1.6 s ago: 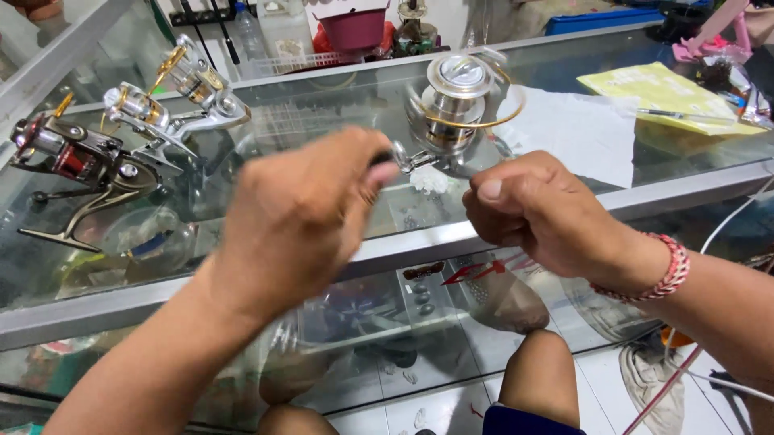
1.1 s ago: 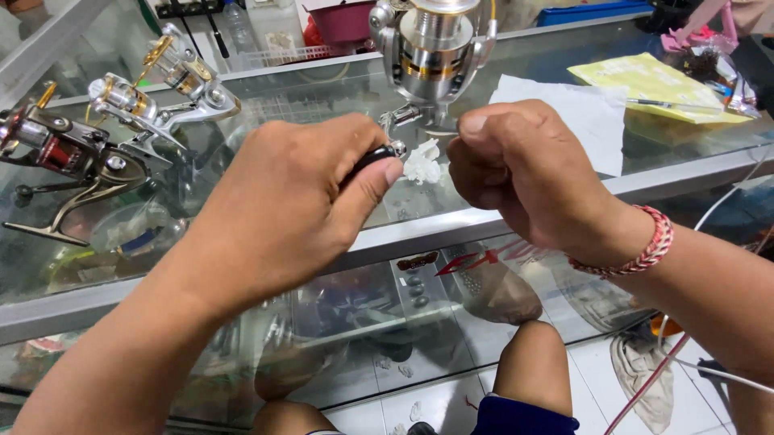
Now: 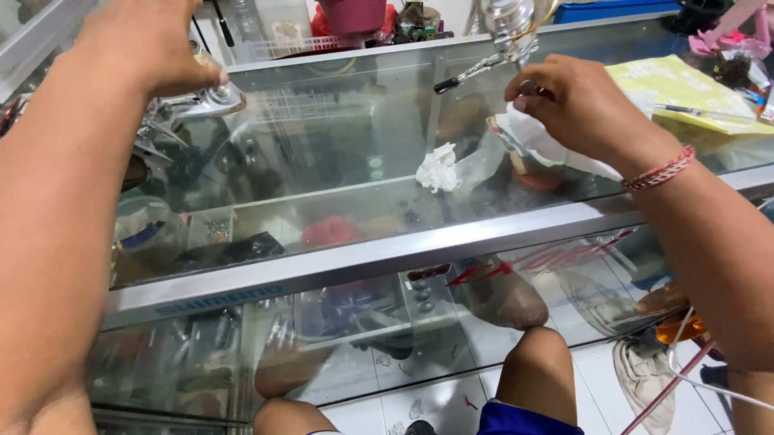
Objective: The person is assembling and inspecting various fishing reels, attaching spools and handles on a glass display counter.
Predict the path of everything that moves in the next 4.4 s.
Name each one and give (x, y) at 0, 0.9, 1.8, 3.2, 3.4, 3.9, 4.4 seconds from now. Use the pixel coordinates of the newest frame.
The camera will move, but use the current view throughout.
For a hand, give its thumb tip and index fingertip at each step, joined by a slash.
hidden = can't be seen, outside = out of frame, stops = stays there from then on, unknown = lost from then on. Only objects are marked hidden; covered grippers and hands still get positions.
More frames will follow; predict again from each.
silver spinning reel with gold bail: (513, 27) (572, 44) (564, 50) stops
silver spinning reel body with gold bail and black handle: (212, 87) (238, 86) (431, 102) (405, 99) (402, 98) stops
left hand: (222, 78)/(203, 1) (211, 76)/(225, 58) (412, 85)/(422, 43) (379, 66)/(374, 63) (383, 73)/(380, 69) (372, 53)/(382, 53) (353, 51)/(372, 27)
right hand: (517, 100)/(511, 98) (568, 113)/(565, 97) (415, 125)/(414, 93) (398, 125)/(392, 89) (396, 125)/(395, 91) (396, 126)/(391, 89) (396, 125)/(386, 83)

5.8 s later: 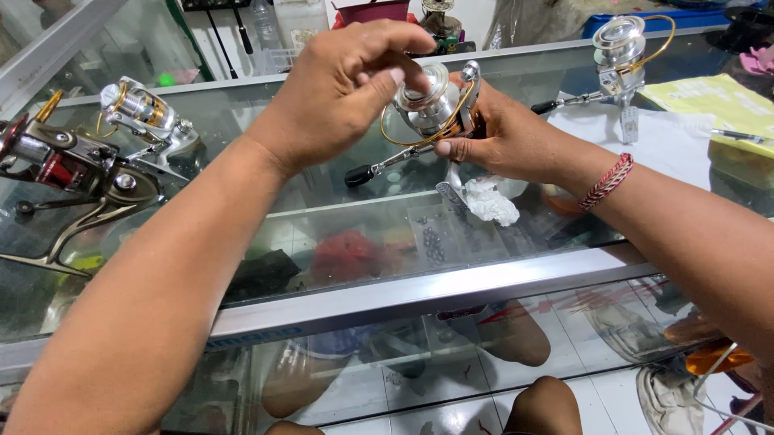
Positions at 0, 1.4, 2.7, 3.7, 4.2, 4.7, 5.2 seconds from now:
round silver drag knob: (420, 85) (420, 88) (427, 84) (396, 43) (341, 156) (350, 165) (350, 165)
silver and gold reel spool: (429, 100) (430, 103) (436, 103) (431, 102) (430, 99) (432, 98) (434, 55)
left hand: (401, 74)/(431, 46) (385, 70)/(411, 54) (417, 71)/(411, 84) (385, 28)/(377, 52) (345, 151)/(327, 158) (425, 110)/(428, 68) (415, 80)/(411, 62)
right hand: (434, 148)/(425, 99) (434, 149)/(421, 105) (435, 148)/(424, 95) (435, 151)/(427, 86) (437, 150)/(429, 87) (437, 153)/(451, 135) (438, 154)/(452, 136)

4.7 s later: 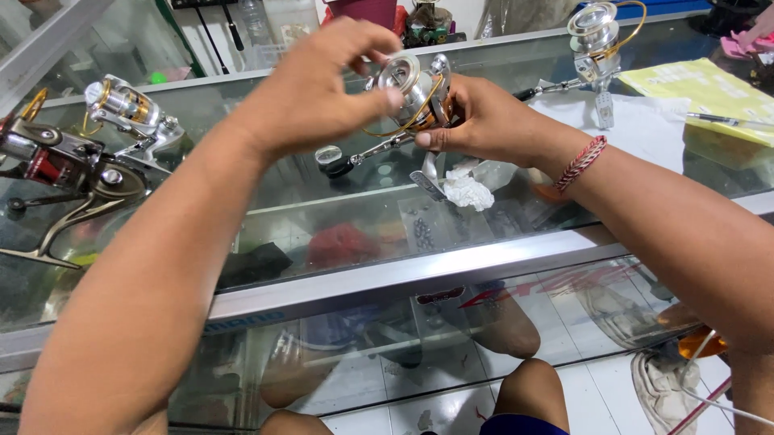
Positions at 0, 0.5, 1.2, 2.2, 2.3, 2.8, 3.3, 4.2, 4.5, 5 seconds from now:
silver spinning reel body with gold bail and black handle: (423, 106) (419, 103) (478, 33) (464, 54) (458, 60) (420, 75) (408, 77) (407, 83) stops
silver and gold reel spool: (403, 87) (401, 45) (376, 155) stops
left hand: (397, 99)/(400, 57) (387, 70)/(383, 53) (376, 147)/(382, 116) (400, 108)/(368, 108) (416, 120)/(395, 56) (366, 48)/(388, 14) (357, 49)/(367, 18) (393, 95)/(405, 69) (392, 92)/(406, 76) (387, 93)/(403, 65)
right hand: (414, 142)/(428, 124) (415, 143)/(429, 125) (462, 52)/(459, 53) (453, 87)/(441, 34) (449, 94)/(439, 38) (431, 111)/(427, 74) (430, 102)/(401, 101) (433, 114)/(426, 134) (430, 116)/(428, 136) (429, 121)/(412, 117)

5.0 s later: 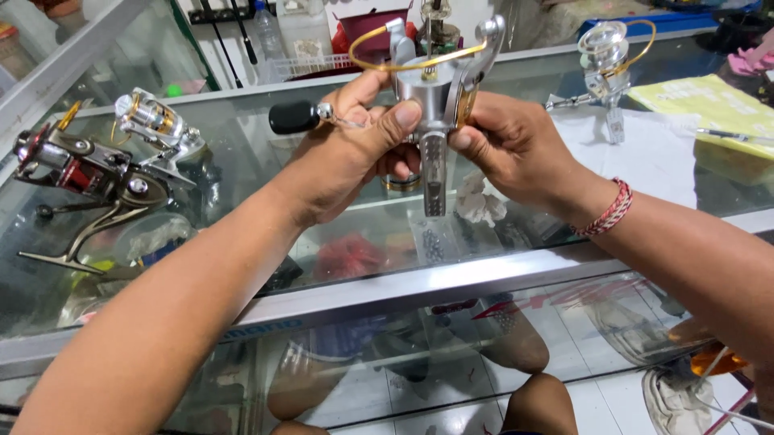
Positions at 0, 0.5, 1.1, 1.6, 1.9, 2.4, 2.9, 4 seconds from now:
left hand: (416, 112)/(428, 85) (414, 108)/(414, 60) (419, 123)/(417, 70) (418, 116)/(413, 73) stops
right hand: (453, 138)/(435, 134) (459, 133)/(457, 138) (460, 138)/(456, 151) (458, 132)/(446, 135) (460, 123)/(460, 142) (475, 130)/(479, 70) (490, 129)/(483, 82) (509, 92)/(492, 54)

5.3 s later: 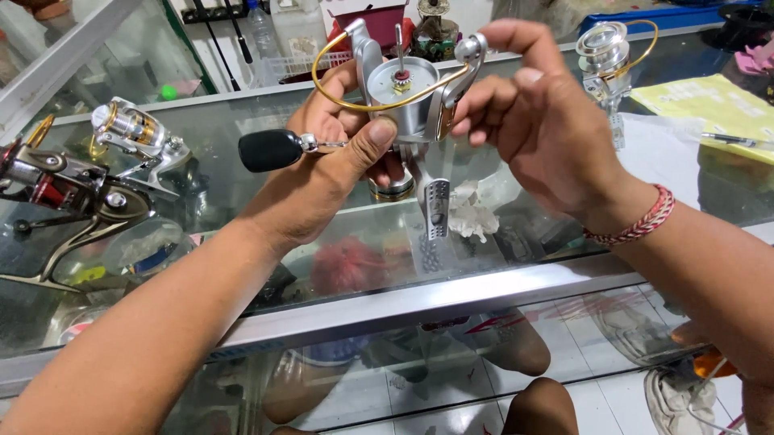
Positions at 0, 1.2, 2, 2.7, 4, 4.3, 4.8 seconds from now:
right hand: (518, 78)/(489, 45) (467, 140)/(448, 122) (444, 147)/(434, 138) (440, 150)/(434, 159) (443, 145)/(435, 149) (434, 154)/(428, 128) (435, 153)/(438, 141)

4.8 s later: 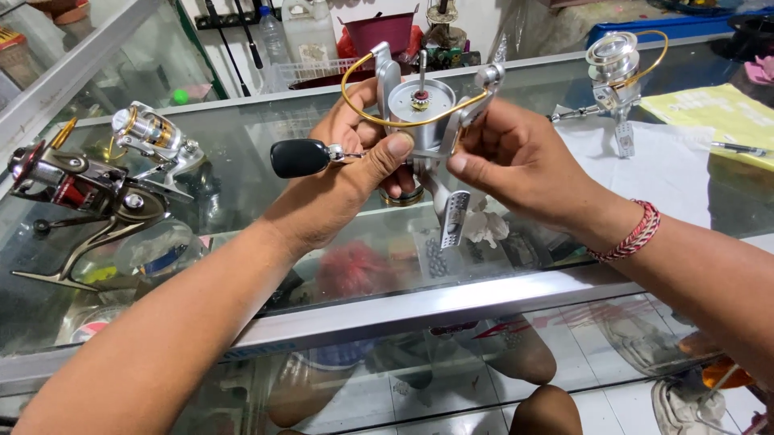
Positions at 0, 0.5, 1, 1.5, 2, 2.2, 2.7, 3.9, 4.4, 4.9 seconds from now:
right hand: (449, 160)/(452, 148) (447, 162)/(448, 141) (448, 163)/(449, 142) (450, 163)/(452, 130) (456, 161)/(463, 112) (450, 161)/(452, 124) (453, 154)/(447, 119) (461, 149)/(443, 157) (463, 152)/(449, 128) (456, 153)/(452, 158)

